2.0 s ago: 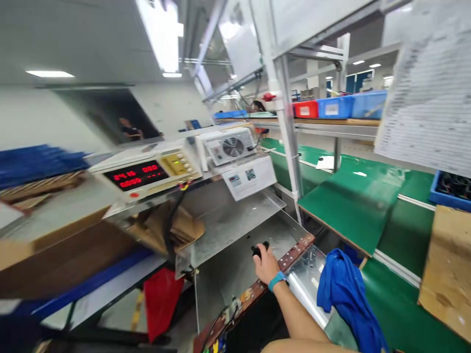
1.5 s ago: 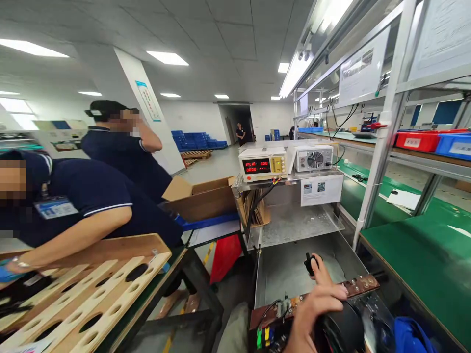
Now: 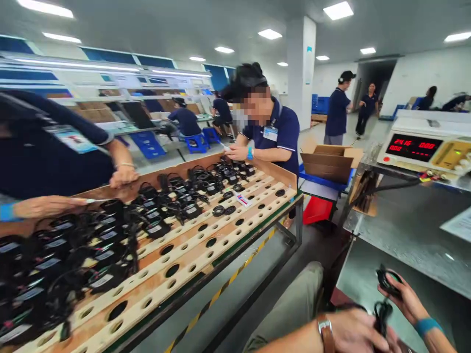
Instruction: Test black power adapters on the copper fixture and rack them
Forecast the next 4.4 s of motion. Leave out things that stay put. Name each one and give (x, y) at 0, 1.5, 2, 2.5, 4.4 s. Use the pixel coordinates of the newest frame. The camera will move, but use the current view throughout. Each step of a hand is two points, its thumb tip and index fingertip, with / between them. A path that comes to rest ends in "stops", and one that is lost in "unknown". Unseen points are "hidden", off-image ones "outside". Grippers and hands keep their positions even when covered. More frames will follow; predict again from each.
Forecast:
black cylindrical adapter with cable: (389, 284) (391, 292) (396, 290) (398, 287) (401, 277)
left hand: (392, 343)/(392, 342) (393, 303)/(386, 292) (390, 300)/(383, 290) (389, 300)/(382, 290) (396, 286)/(390, 272)
right hand: (384, 273)/(384, 270) (380, 287)/(380, 283) (384, 284)/(385, 280) (385, 282)/(387, 279) unknown

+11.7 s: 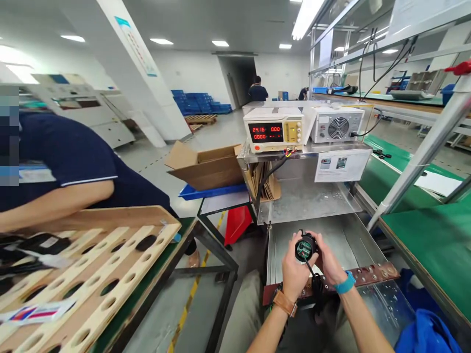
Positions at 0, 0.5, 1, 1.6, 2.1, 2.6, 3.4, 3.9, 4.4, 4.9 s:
black cylindrical adapter with cable: (304, 249) (307, 243) (307, 239) (309, 246) (310, 245) (311, 244) (310, 250) (311, 244) stops
left hand: (312, 253)/(303, 236) (319, 280)/(310, 255) (315, 316)/(320, 296) (303, 256)/(302, 260) (305, 262)/(303, 268) (305, 263)/(303, 267) (304, 263)/(301, 270) (305, 262)/(302, 268) (304, 263)/(302, 268) (304, 257)/(300, 263)
right hand: (319, 234)/(306, 234) (307, 240)/(306, 233) (305, 236)/(307, 233) (306, 244)/(308, 241) (306, 243)/(308, 241) unknown

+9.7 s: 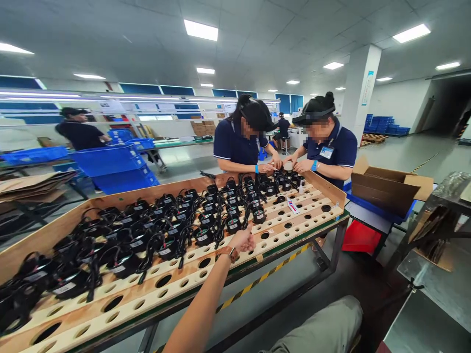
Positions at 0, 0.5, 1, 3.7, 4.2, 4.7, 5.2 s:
left hand: (256, 219)/(253, 237) outside unknown

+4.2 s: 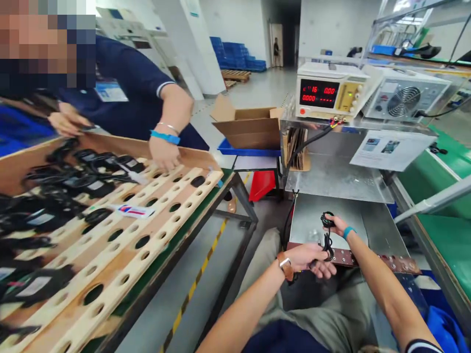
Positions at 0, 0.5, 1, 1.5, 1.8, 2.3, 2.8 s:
left hand: (332, 255)/(334, 266) (326, 228)/(325, 232) (325, 229)/(323, 236) stops

